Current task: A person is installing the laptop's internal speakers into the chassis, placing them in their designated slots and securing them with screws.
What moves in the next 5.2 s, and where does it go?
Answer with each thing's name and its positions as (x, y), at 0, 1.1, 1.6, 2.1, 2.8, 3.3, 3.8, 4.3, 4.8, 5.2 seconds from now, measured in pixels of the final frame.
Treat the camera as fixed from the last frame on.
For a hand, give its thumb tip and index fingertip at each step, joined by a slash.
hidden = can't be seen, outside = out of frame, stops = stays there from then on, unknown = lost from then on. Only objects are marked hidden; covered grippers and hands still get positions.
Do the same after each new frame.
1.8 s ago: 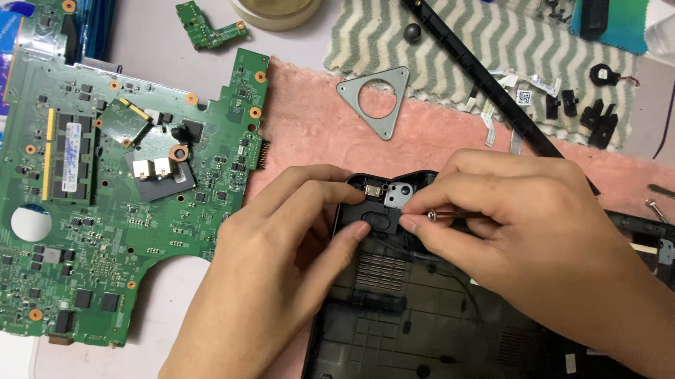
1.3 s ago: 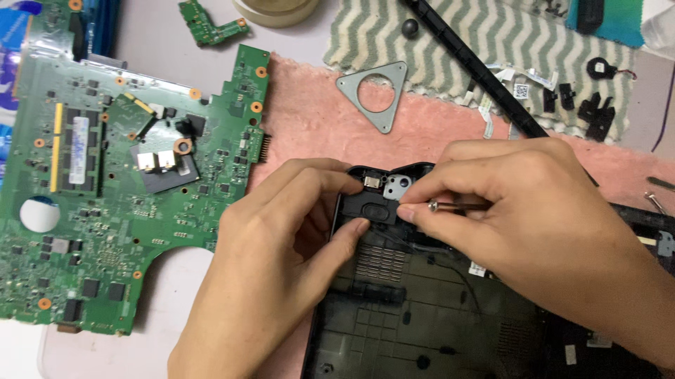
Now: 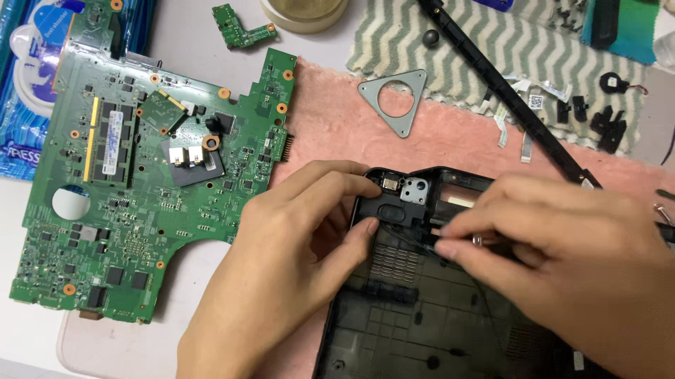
small black laptop speaker: (391, 213) (390, 214) (388, 213) (389, 215) (388, 216) (391, 214) (392, 212) (450, 229) (424, 228) (389, 216)
small silver precision screwdriver: (482, 241) (450, 241) (454, 241) (465, 276) (474, 255) (448, 229) (444, 231) (521, 206) (506, 205) (504, 209)
left hand: (369, 226)/(377, 201) (366, 231)/(374, 197) (363, 227)/(375, 200) (365, 225)/(375, 200) (367, 228)/(366, 205) (358, 236)/(373, 181) (358, 238)/(374, 175) (426, 280)/(428, 195) (418, 272)/(421, 214) (372, 232)/(372, 215)
right hand: (440, 241)/(450, 234) (411, 229)/(411, 208) (413, 237)/(412, 208) (432, 264)/(435, 255) (445, 236)/(440, 244) (405, 234)/(409, 196) (406, 230)/(415, 200) (496, 218)/(465, 242) (462, 225)/(439, 231) (451, 226)/(438, 218)

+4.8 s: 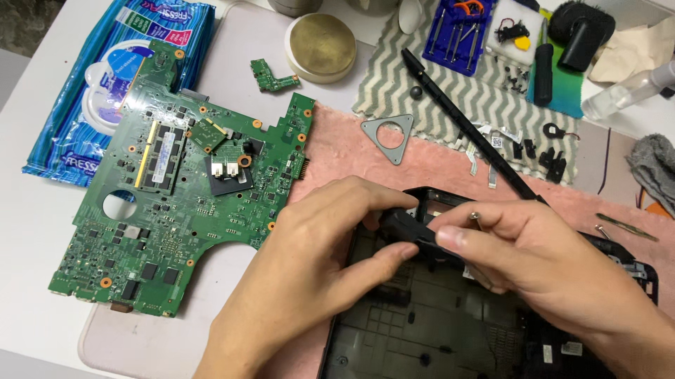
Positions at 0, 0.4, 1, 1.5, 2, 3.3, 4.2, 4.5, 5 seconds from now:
small black laptop speaker: (413, 231) (386, 222) (377, 199) (381, 206) (380, 213) (403, 223) (401, 227) stops
small silver precision screwdriver: (476, 218) (474, 220) (462, 266) (445, 262) (445, 274) (471, 226) (460, 248) (481, 217) (462, 243)
black cable with white label: (469, 273) (469, 273) hidden hidden hidden hidden (495, 264) stops
left hand: (412, 251)/(413, 209) (375, 229)/(376, 214) (374, 209)/(373, 191) (376, 217)/(375, 196) (372, 228)/(373, 207) (396, 233)/(403, 208) (381, 232)/(389, 224) (374, 221)/(380, 227) (379, 225)/(382, 227)
right hand: (443, 234)/(425, 242) (434, 234)/(424, 228) (441, 273)/(438, 254) (436, 264)/(452, 260) (434, 270)/(437, 265) (438, 229)/(440, 235) (431, 250)/(427, 252) (530, 205)/(448, 211) (447, 266)/(433, 239)

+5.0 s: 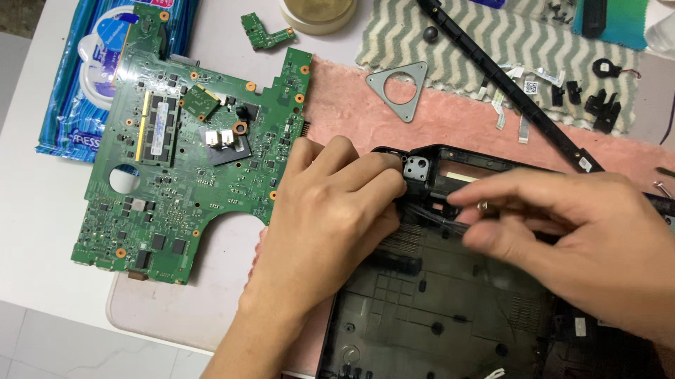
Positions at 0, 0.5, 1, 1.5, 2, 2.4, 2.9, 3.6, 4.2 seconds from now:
small black laptop speaker: (409, 194) (395, 186) (396, 192) (395, 194) (394, 188) stops
small silver precision screwdriver: (485, 207) (474, 217) (458, 223) (453, 225) (459, 224) (449, 212) (445, 205) (455, 197) (451, 205)
black cable with white label: (515, 232) (511, 233) (502, 239) (496, 244) (501, 245) (494, 237) (496, 225) (499, 209) (491, 216)
left hand: (386, 189)/(388, 192) (382, 211)/(402, 190) (366, 209)/(392, 180) (362, 210)/(401, 182) (376, 205)/(393, 125) (375, 196)/(382, 114) (368, 197)/(376, 113) (374, 196)/(378, 116) (367, 198)/(373, 137)
right hand: (467, 233)/(452, 204) (451, 226)/(438, 213) (433, 225)/(435, 226) (424, 226)/(424, 228) (431, 232)/(429, 211) (423, 220)/(418, 183) (417, 211)/(420, 186) (434, 209)/(435, 178) (426, 209)/(433, 184)

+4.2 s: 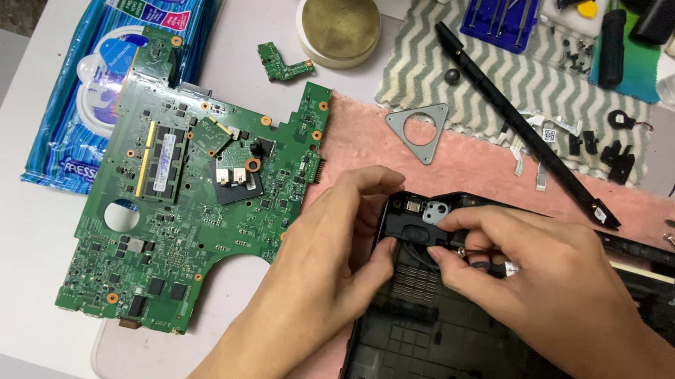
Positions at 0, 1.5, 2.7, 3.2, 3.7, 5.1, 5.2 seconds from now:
small silver precision screwdriver: (468, 254) (480, 248) (469, 259) (480, 252) (474, 256) (461, 272) (462, 268)
black cable with white label: (510, 268) (516, 257) (511, 267) (514, 255) (511, 259) hidden hidden
left hand: (386, 249)/(397, 186) (401, 245)/(397, 180) (407, 237)/(392, 173) (411, 241)/(391, 172) (410, 238)/(392, 172) (395, 219)/(394, 163) (395, 220)/(396, 161)
right hand: (442, 255)/(449, 230) (447, 259)/(440, 232) (436, 252)/(445, 225) (441, 250)/(445, 217) (438, 246)/(448, 219) (433, 253)/(434, 229) (433, 259)/(437, 228)

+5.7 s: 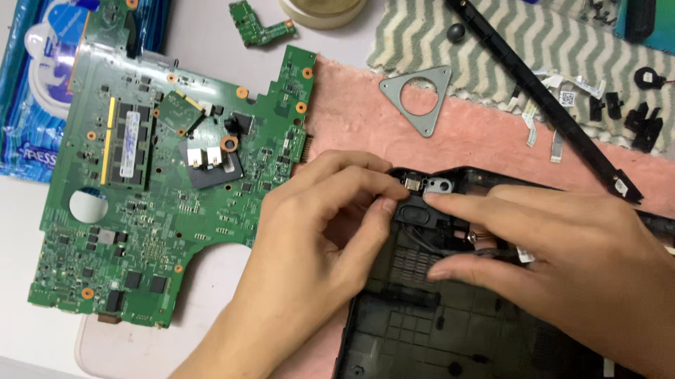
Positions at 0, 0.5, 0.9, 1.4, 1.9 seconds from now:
small black laptop speaker: (416, 215) (411, 218) (407, 218) (399, 231) (403, 229)
small silver precision screwdriver: (476, 238) (486, 248) (496, 222) (500, 231) (522, 207)
black cable with white label: (525, 254) (531, 265) (540, 244) (542, 249) (560, 239)
left hand: (388, 201)/(402, 199) (390, 220)/(403, 202) (384, 220)/(398, 203) (376, 226)/(394, 219) (379, 231)/(386, 220)
right hand: (430, 274)/(428, 199) (449, 251)/(458, 250) (459, 220)/(464, 235) (461, 231)/(463, 237) (483, 207)/(480, 217)

